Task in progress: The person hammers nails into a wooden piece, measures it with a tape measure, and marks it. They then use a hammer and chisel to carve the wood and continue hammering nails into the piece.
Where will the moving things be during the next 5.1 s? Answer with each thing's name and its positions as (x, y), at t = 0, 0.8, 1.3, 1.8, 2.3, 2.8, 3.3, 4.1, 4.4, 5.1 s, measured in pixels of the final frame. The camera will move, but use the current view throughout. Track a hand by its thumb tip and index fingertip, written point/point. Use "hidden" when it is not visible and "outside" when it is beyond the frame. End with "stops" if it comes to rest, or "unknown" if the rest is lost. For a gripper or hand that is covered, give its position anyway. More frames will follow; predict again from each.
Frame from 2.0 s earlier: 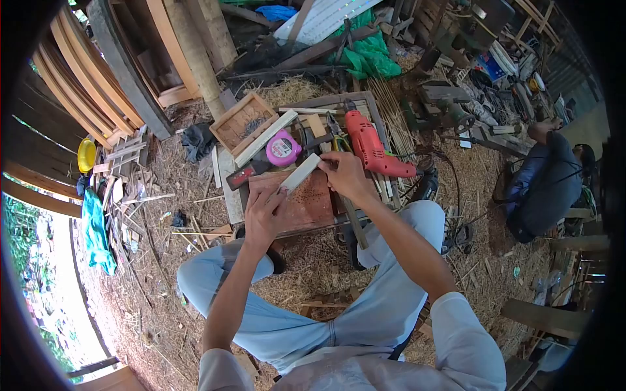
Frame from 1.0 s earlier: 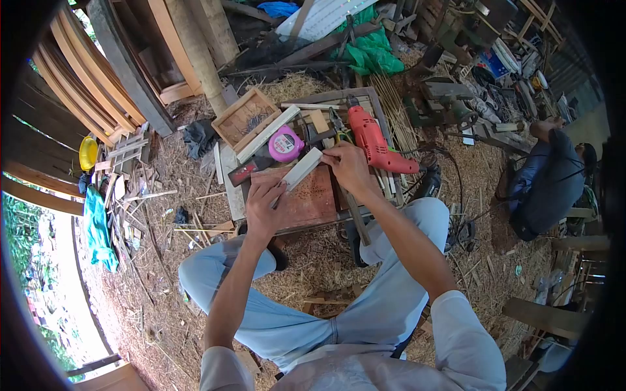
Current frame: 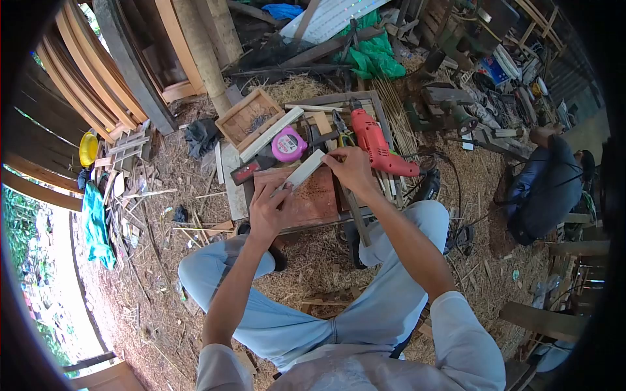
wooden-handled hammer: (347, 192) (347, 192) (347, 192) (347, 192) (347, 192) (333, 175) (345, 187) (322, 207) (323, 209) (321, 215)
right hand: (326, 155)/(329, 152) (325, 154)/(331, 152) (326, 157)/(327, 152) (327, 157)/(327, 152) (325, 164)/(322, 152) (342, 201)/(336, 170) (345, 183)/(352, 164) (334, 218)/(336, 203) (334, 219)/(335, 207) (328, 223)/(331, 210)

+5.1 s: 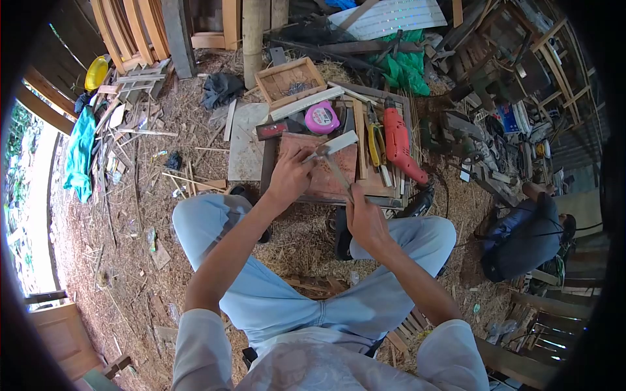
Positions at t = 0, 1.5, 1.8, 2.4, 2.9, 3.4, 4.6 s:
pale wooden strip piece: (332, 147) (333, 146) (334, 146) (334, 147) (334, 146) (334, 146) (321, 133)
wooden-handled hammer: (347, 189) (348, 184) (348, 186) (349, 187) (350, 183) (353, 186) (357, 167)
left hand: (307, 170)/(313, 163) (307, 171)/(314, 160) (309, 167)/(314, 159) (308, 168)/(314, 162) (309, 170)/(313, 162) (309, 168)/(311, 163) (300, 149)/(304, 128)
right hand: (348, 199)/(355, 187) (347, 199)/(354, 188) (348, 197)/(354, 187) (351, 196)/(358, 187) (349, 198)/(356, 190) (351, 195)/(360, 190) (354, 177)/(361, 169)

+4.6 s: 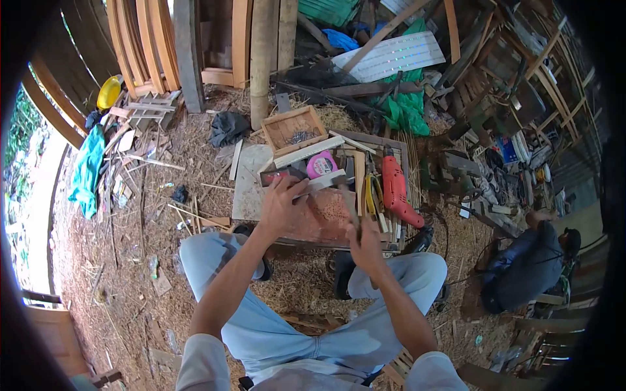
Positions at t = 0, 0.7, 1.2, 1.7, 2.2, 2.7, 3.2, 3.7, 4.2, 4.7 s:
wooden-handled hammer: (353, 217) (340, 219) (334, 226) (334, 224) (336, 219) (362, 212) (375, 208) (371, 209) (354, 218) (337, 225)
left hand: (301, 197)/(305, 177) (299, 201)/(304, 187) (300, 202)/(304, 186) (301, 203)/(306, 188) (296, 203)/(303, 189) (306, 194)/(305, 182) (304, 181)/(313, 190) (299, 178)/(312, 189) (309, 200)/(308, 188) (303, 202)/(307, 189)
right hand: (351, 224)/(358, 216) (337, 233)/(346, 229) (337, 232)/(345, 228) (334, 233)/(342, 231) (334, 235)/(342, 230) (356, 219)/(365, 217) (370, 209)/(374, 209) (366, 211)/(369, 211) (349, 222)/(356, 222) (336, 233)/(345, 233)

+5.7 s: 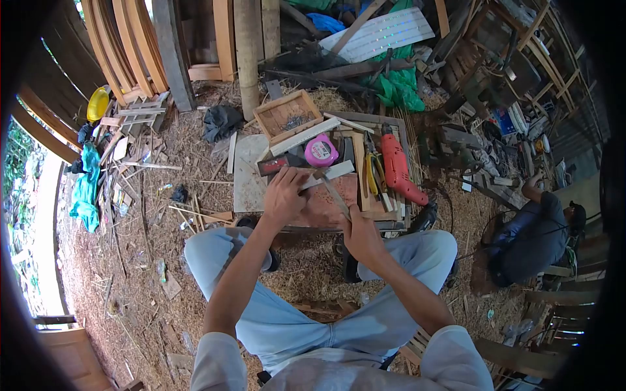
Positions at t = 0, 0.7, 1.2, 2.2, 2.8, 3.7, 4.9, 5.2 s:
pale wooden strip piece: (327, 174) (322, 168) (374, 155) (409, 152) (428, 179) (467, 183) (449, 170) (442, 172)
wooden-handled hammer: (341, 205) (375, 187) (399, 201) (434, 198) (444, 209) (474, 220) (452, 217) (442, 215)
left hand: (308, 190)/(307, 175) (314, 176)/(312, 173) (371, 157)/(376, 154) (413, 153)/(409, 143) (437, 149)/(435, 150) (472, 160)/(469, 159) (440, 178)/(442, 165) (433, 176)/(433, 164)
right hand: (344, 217)/(351, 215) (371, 194)/(375, 192) (384, 199)/(391, 189) (413, 192)/(430, 185) (437, 193)/(437, 194) (477, 193)/(470, 199) (452, 205)/(450, 204) (443, 197)/(442, 200)

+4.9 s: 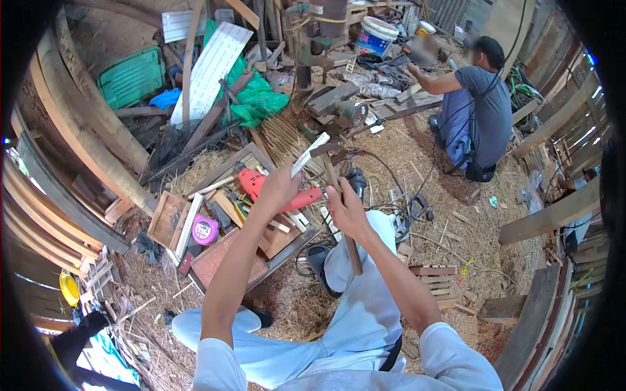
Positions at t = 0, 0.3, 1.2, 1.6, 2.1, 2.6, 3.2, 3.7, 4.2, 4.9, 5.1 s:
pale wooden strip piece: (306, 157) (302, 164) (267, 179) (232, 218) (236, 218) (263, 189) (247, 204) (223, 250) stops
wooden-handled hammer: (338, 196) (330, 201) (309, 216) (265, 230) (272, 234) (293, 219) (286, 221) (250, 266) (242, 267) (244, 266) (238, 266)
left hand: (302, 173)/(298, 159) (295, 176)/(290, 164) (259, 199)/(254, 187) (226, 238)/(222, 227) (229, 232)/(224, 222) (253, 201)/(250, 192) (240, 219)/(235, 208) (215, 270)/(211, 262) (216, 270)/(213, 265) (216, 268)/(210, 263) (212, 265)/(208, 261)
right hand: (328, 188)/(328, 186) (316, 188)/(321, 188) (295, 205)/(296, 204) (259, 226)/(264, 222) (258, 227)/(261, 214) (281, 211)/(286, 208) (269, 214)/(276, 210) (244, 269)/(245, 259) (237, 270)/(236, 260) (238, 269)/(239, 260) (228, 264)/(234, 258)

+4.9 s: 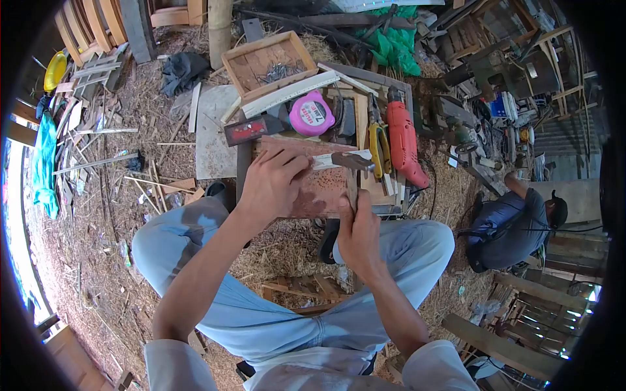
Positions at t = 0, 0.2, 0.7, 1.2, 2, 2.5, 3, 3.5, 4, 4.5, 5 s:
pale wooden strip piece: (335, 160) (334, 163) (327, 162) (331, 162) (330, 167) (329, 171) (331, 171) (332, 172) (335, 172) (330, 175) (340, 173)
wooden-handled hammer: (353, 203) (353, 200) (380, 174) (386, 159) (383, 169) (382, 173) (383, 183) (383, 176) (386, 183) (379, 195) (373, 208)
right hand: (342, 201)/(350, 191) (344, 189)/(349, 185) (350, 155)/(358, 162) (354, 140)/(366, 149) (355, 158)/(365, 162) (355, 165)/(363, 166) (357, 169)/(363, 171) (357, 163)/(363, 161) (365, 163)/(369, 158) (356, 172)/(356, 163) (352, 185)/(358, 182)

